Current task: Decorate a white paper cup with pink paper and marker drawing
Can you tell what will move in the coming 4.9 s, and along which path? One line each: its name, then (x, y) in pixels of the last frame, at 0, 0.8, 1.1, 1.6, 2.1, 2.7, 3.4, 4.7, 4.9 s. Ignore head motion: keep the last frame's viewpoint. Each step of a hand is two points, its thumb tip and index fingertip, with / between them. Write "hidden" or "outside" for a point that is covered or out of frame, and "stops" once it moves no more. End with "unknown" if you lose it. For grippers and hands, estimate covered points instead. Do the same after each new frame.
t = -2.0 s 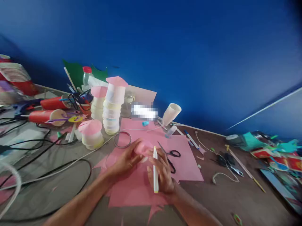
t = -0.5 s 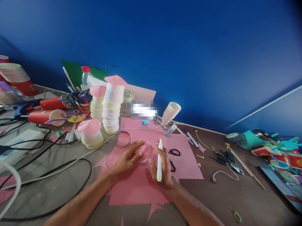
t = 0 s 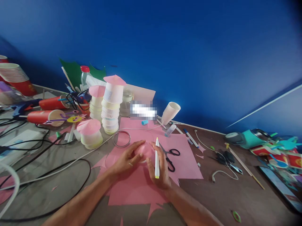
white marker with yellow end: (157, 159) (158, 165) (160, 165) (156, 170) (155, 155) (155, 154) (158, 153) (162, 148) (162, 148)
right hand: (149, 158)/(153, 146) (153, 160)/(153, 150) (154, 160)/(154, 152) (152, 165)/(147, 159) (147, 156)/(150, 143) (149, 154)/(150, 142) (151, 150)/(152, 142) (153, 144)/(153, 142) (153, 145)/(152, 142)

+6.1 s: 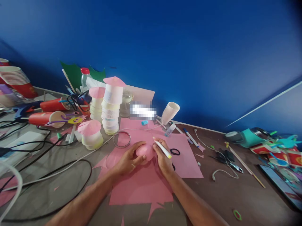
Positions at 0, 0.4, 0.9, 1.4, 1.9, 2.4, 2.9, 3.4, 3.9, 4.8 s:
white marker with yellow end: (162, 148) (166, 166) (162, 169) (162, 170) (165, 167) (165, 166) (168, 166) (166, 164) stops
right hand: (155, 143)/(155, 140) (163, 163)/(153, 156) (155, 163)/(152, 161) (156, 163)/(151, 161) (159, 160)/(154, 158) (159, 159)/(154, 158) (162, 159)/(157, 158) (159, 157)/(155, 157) (160, 157)/(156, 158) (158, 158)/(154, 160)

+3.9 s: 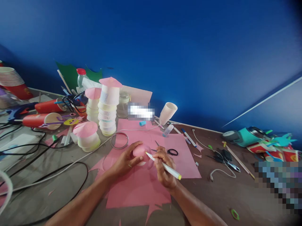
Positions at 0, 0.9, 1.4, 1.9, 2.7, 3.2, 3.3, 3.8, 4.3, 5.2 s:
white marker with yellow end: (164, 165) (162, 166) (163, 167) (166, 166) (166, 170) (163, 173) (163, 172) (164, 173) (162, 171) (167, 166)
right hand: (157, 158)/(153, 159) (155, 159)/(151, 161) (156, 159)/(152, 162) (159, 159)/(155, 163) (158, 162)/(154, 166) (155, 165)/(152, 168) (154, 165)/(151, 168) (156, 165)/(153, 168) (154, 163)/(151, 166) (160, 158)/(155, 162)

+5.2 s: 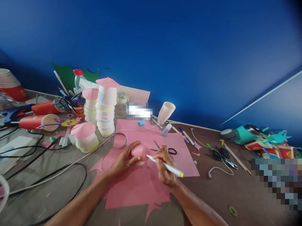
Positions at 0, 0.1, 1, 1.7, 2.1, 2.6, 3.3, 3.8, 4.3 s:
white marker with yellow end: (165, 165) (165, 166) (165, 165) (161, 149) (157, 151) (151, 155) (148, 157) stops
right hand: (159, 158)/(154, 162) (158, 158)/(153, 162) (158, 158)/(154, 162) (155, 145)/(153, 137) (150, 154)/(148, 143) (145, 160)/(145, 144) (138, 160)/(146, 144) (144, 162)/(144, 143) (137, 162)/(143, 143)

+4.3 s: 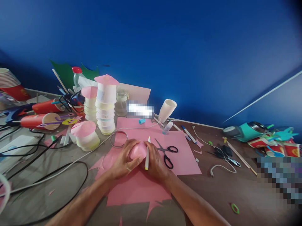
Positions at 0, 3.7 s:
white marker with yellow end: (148, 154) (158, 150)
right hand: (137, 160)/(144, 141) (147, 149)/(148, 141)

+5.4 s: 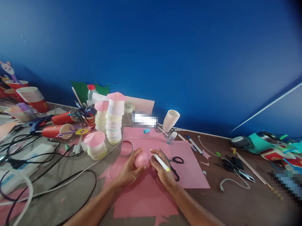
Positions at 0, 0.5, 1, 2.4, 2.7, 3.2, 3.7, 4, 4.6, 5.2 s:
white paper cup with pink cone top: (143, 160) (142, 159) (144, 159) (144, 164) stops

